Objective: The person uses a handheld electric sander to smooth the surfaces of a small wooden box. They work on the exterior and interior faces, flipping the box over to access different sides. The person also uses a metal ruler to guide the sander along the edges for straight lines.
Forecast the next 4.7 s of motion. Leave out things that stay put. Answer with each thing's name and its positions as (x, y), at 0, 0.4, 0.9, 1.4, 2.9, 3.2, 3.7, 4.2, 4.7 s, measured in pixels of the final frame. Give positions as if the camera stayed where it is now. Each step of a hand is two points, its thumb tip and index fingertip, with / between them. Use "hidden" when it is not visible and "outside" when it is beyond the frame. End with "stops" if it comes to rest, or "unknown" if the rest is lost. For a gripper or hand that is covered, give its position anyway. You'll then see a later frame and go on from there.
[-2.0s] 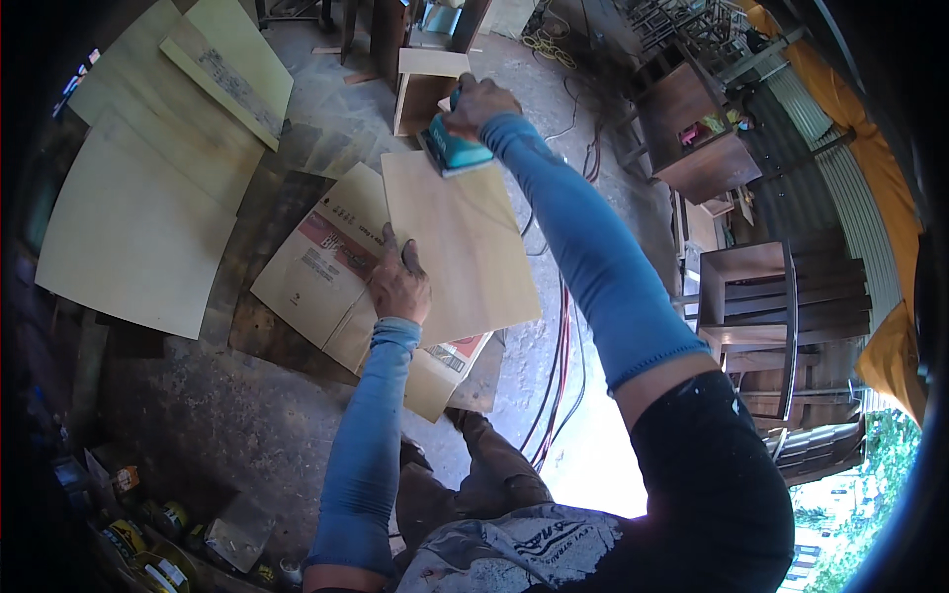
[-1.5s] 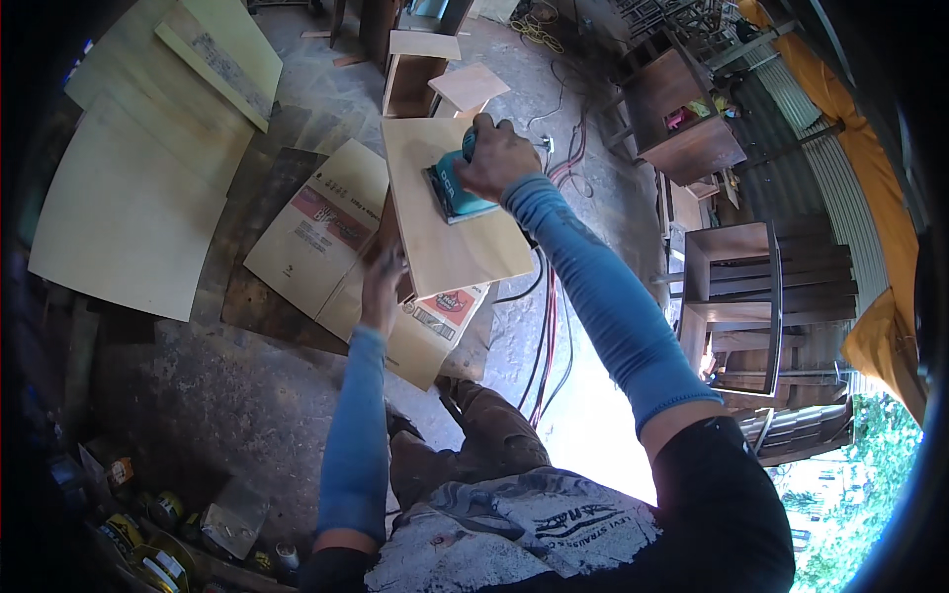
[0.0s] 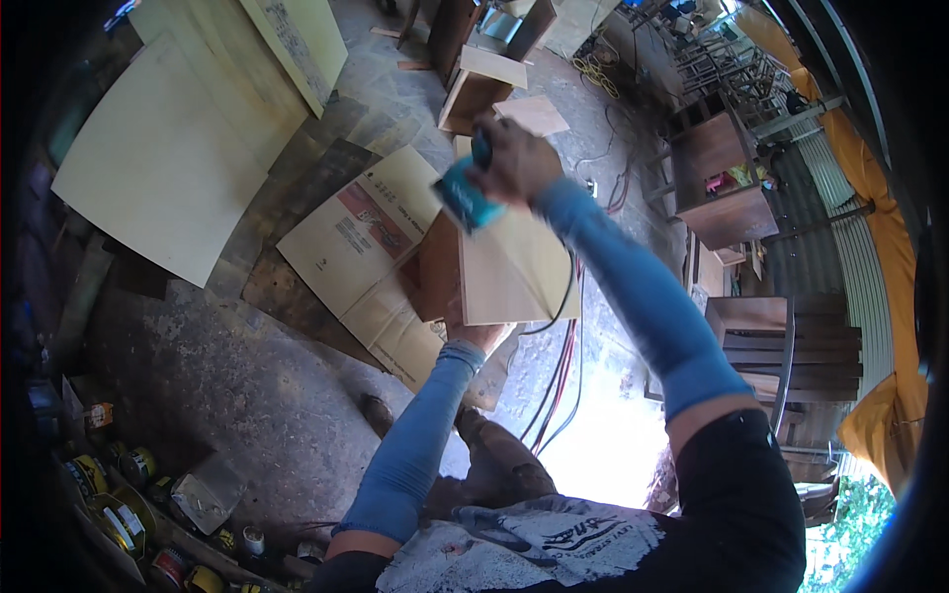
teal electric sander: (470, 190) (524, 247) (540, 135) (558, 389) (529, 334) (492, 342) (502, 344) (494, 342) (475, 345)
wooden drawer box with metal side rails: (497, 252) (495, 242) (510, 239) (492, 231) (507, 247) (503, 265) (498, 254) (500, 258) (499, 262)
left hand: (503, 309)/(494, 281) (506, 307)/(492, 280) (507, 308)/(495, 285) (471, 310)/(470, 283) (581, 276)/(566, 256) stops
right hand: (470, 170)/(480, 126) (536, 238)/(555, 196) (541, 124)/(560, 101) (560, 389)/(581, 345) (533, 350)/(550, 366) (496, 360)/(510, 368) (506, 362)/(526, 373) (504, 362)/(517, 371) (490, 364)/(511, 375)

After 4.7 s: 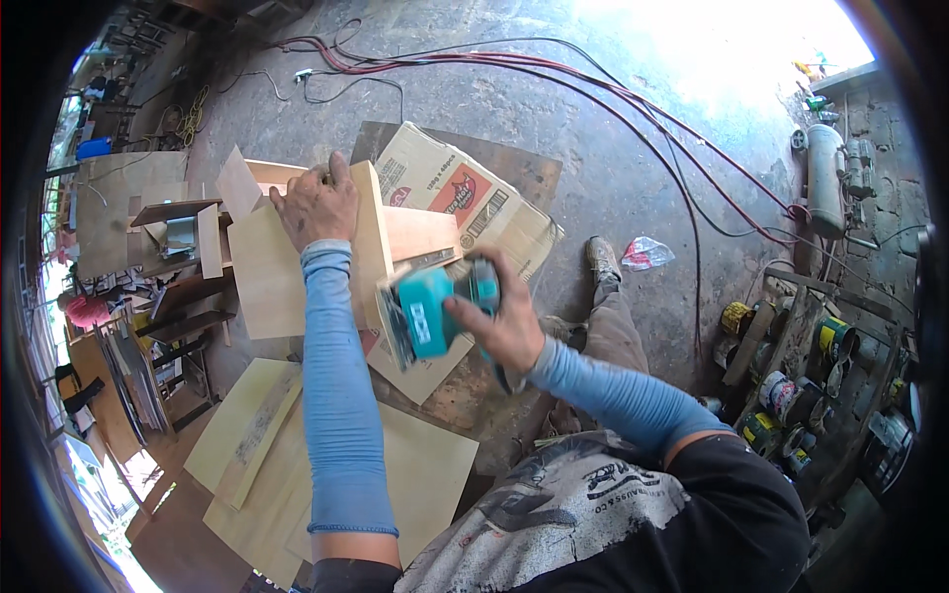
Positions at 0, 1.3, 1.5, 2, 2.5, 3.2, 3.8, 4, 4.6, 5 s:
teal electric sander: (430, 308) (376, 94) (494, 63) (596, 162) (472, 149) (365, 251) (321, 302) (342, 327) (310, 282) (323, 303)
wooden drawer box with metal side rails: (353, 255) (327, 260) (342, 302) (396, 332) (431, 269) (424, 268) (433, 274) (428, 263) stops
left hand: (340, 157)/(328, 176) (309, 176)/(308, 163) (326, 279)/(273, 291) (368, 417)/(353, 408) (369, 338)/(355, 332) (402, 336)/(394, 340) (407, 338)/(391, 338) (402, 340)/(392, 345) stops
right hand: (450, 290)/(473, 235) (376, 82)/(355, 37) (495, 53)/(487, 13) (596, 153)/(574, 121) (492, 150)/(452, 120) (371, 248)/(344, 232) (336, 303)/(313, 281) (364, 328)/(338, 313) (328, 291)/(307, 266) (341, 305)/(316, 283)

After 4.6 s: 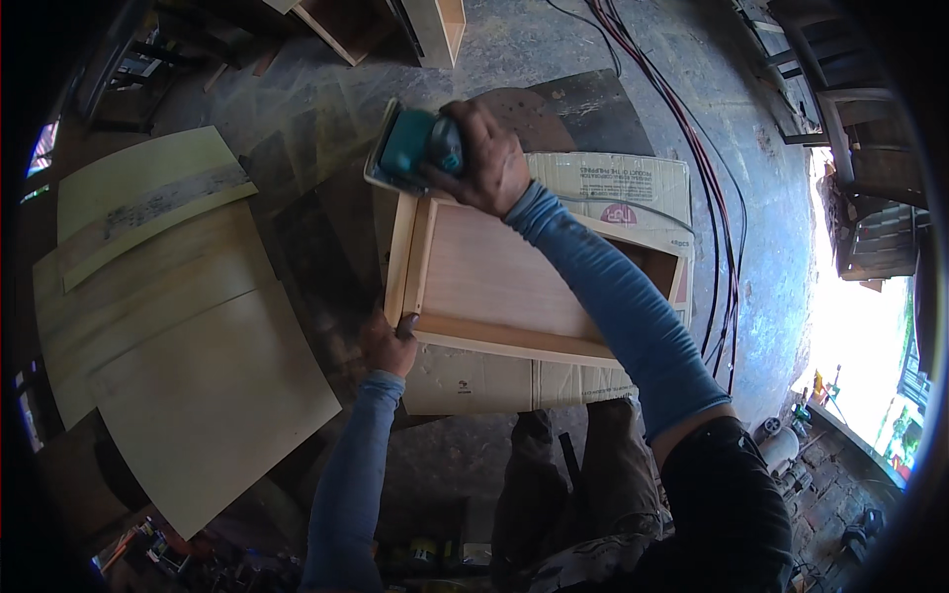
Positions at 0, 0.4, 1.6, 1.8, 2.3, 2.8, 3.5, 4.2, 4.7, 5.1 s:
teal electric sander: (414, 148) (400, 195) (378, 364) (386, 338) (382, 329) (374, 282) (359, 269) (375, 350) (361, 257) (361, 252)
wooden drawer box with metal side rails: (531, 274) (531, 279) (496, 276) (505, 269) (505, 263) (513, 258) (508, 242) (516, 227) (502, 259) (501, 258)
left hand: (414, 315)/(391, 297) (413, 313)/(388, 298) (324, 334)/(371, 296) (324, 319)/(379, 290) (322, 322)/(381, 292) (332, 320)/(389, 292) (410, 369)/(401, 339) (445, 316)/(434, 305) (437, 327)/(426, 314) (436, 328)/(430, 319)
right hand: (423, 187)/(440, 126) (417, 223)/(426, 161) (407, 378)/(390, 353) (415, 359)/(405, 331) (407, 343)/(400, 307) (394, 296)/(391, 246) (370, 274)/(343, 234) (392, 345)/(361, 314) (360, 254)/(330, 209) (362, 248)/(338, 203)

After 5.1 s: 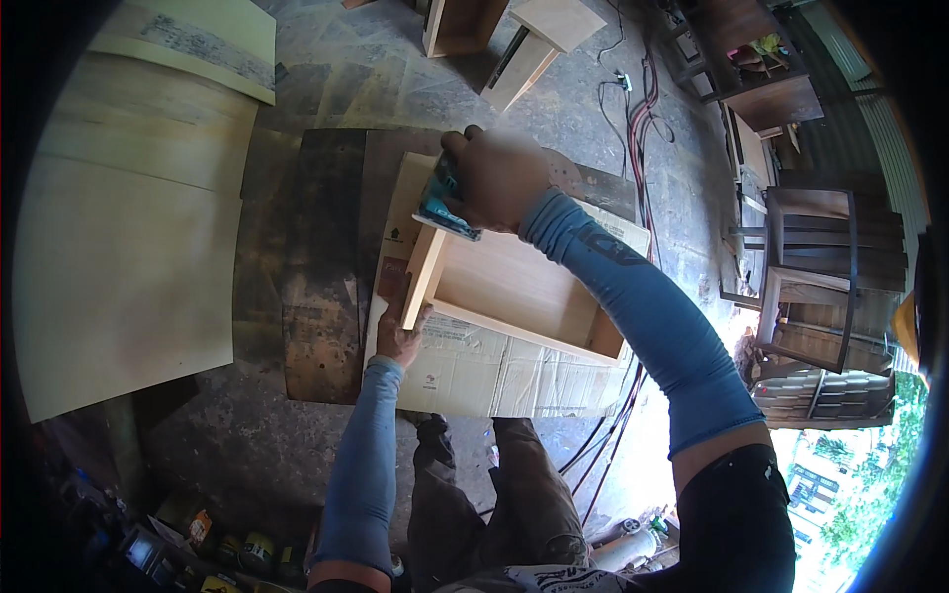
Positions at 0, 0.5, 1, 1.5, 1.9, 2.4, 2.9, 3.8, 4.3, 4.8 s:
teal electric sander: (443, 197) (413, 296) (483, 148) (424, 275) (457, 179) (435, 231) (552, 211) (474, 242) (486, 204) (439, 340)
wooden drawer box with metal side rails: (516, 274) (528, 263) (525, 264) (532, 258) (516, 271) (527, 258) (536, 273) (531, 274) (525, 283) (525, 282)
left hand: (429, 308)/(420, 298) (422, 321)/(409, 297) (433, 307)/(423, 289) (428, 323)/(416, 302) (431, 306)/(418, 284) (431, 307)/(423, 293) (410, 321)/(403, 277) (424, 177)/(443, 199) (406, 197)/(419, 204) (434, 168)/(425, 188)
right hand: (446, 195)/(455, 146) (418, 322)/(407, 272) (485, 141)/(495, 100) (435, 300)/(429, 255) (462, 182)/(474, 133) (447, 243)/(451, 192) (579, 210)/(580, 208) (494, 250)/(502, 238) (512, 204)/(512, 200) (460, 348)/(464, 327)

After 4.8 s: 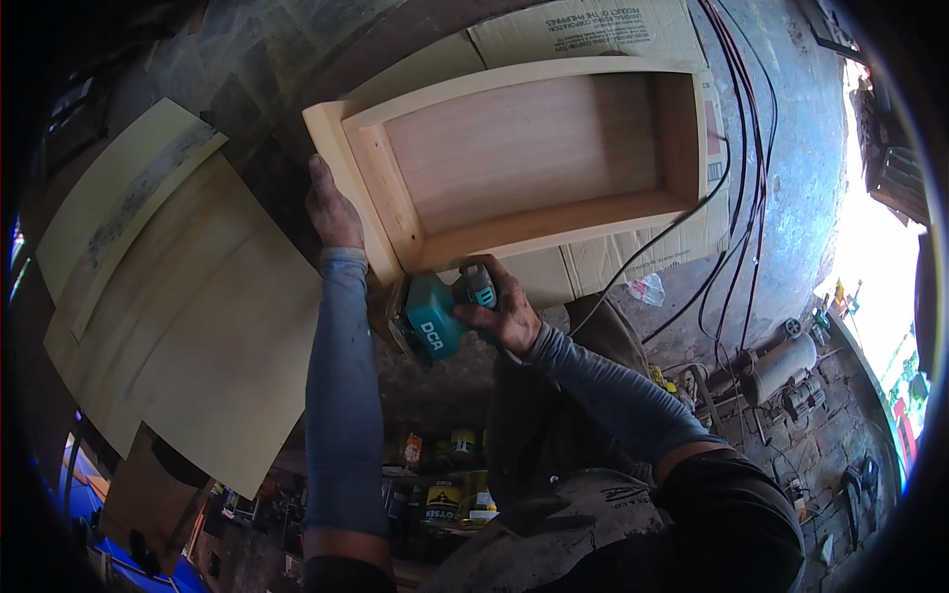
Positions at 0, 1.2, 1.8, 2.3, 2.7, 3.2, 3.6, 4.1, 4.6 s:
teal electric sander: (437, 313) (697, 228) (664, 66) (374, 122) (662, 84) (795, 352) (672, 359) (449, 359) (593, 346)
wooden drawer box with metal side rails: (519, 163) (524, 146) (521, 160) (529, 157) (524, 149) (583, 247) (591, 269) (601, 248) (597, 219)
left hand: (313, 160)/(339, 158) (359, 172)/(360, 171) (355, 190)/(352, 193) (365, 182)/(370, 196) (352, 109)/(336, 132) (432, 321)/(404, 312) (415, 322)/(417, 295) (424, 273)/(433, 263) (435, 226)/(413, 228)
right hand: (458, 314)/(465, 270) (698, 250)/(720, 217) (680, 83)/(663, 35) (397, 119)/(351, 92) (655, 86)/(653, 28) (804, 353)/(826, 338) (685, 369)/(702, 345) (476, 377)/(441, 335) (599, 359)/(599, 317)

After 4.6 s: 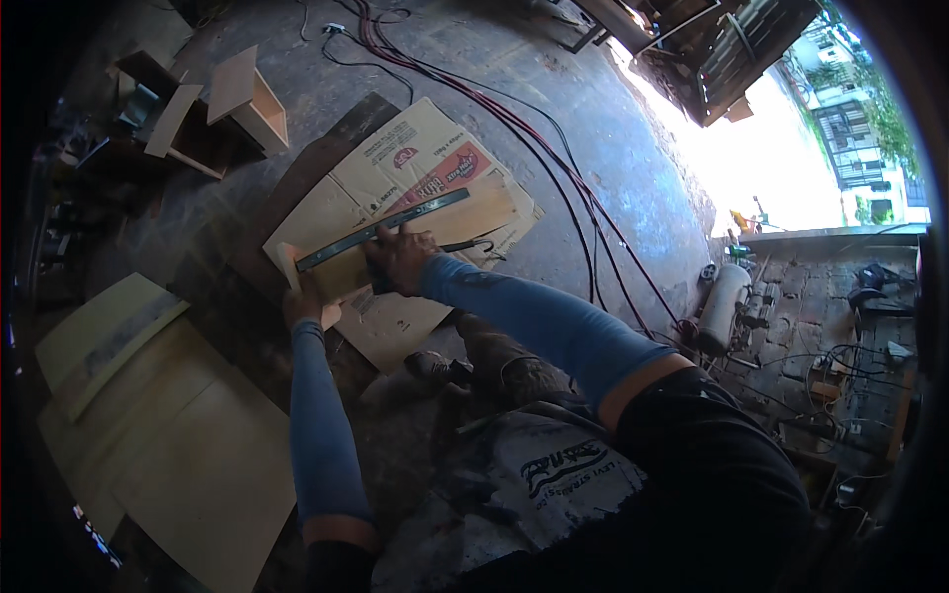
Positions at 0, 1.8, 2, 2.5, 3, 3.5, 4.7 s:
teal electric sander: (381, 267) (458, 237) (520, 204) (600, 259) (564, 214) (585, 273) (574, 166)
wooden drawer box with metal side rails: (397, 242) (377, 255) (387, 251) (352, 215) (348, 160) (354, 190) (397, 254)
left hand: (306, 272)/(301, 291) (288, 283)/(279, 305) (295, 281)/(283, 302) (255, 202)/(230, 189) (268, 238)/(286, 199) (287, 205)/(270, 167) (255, 306)/(257, 303)
right hand: (392, 275)/(371, 246) (476, 250)/(446, 224) (534, 219)/(523, 186) (603, 256)/(604, 234) (576, 214)/(578, 195) (594, 264)/(601, 248) (579, 166)/(590, 140)

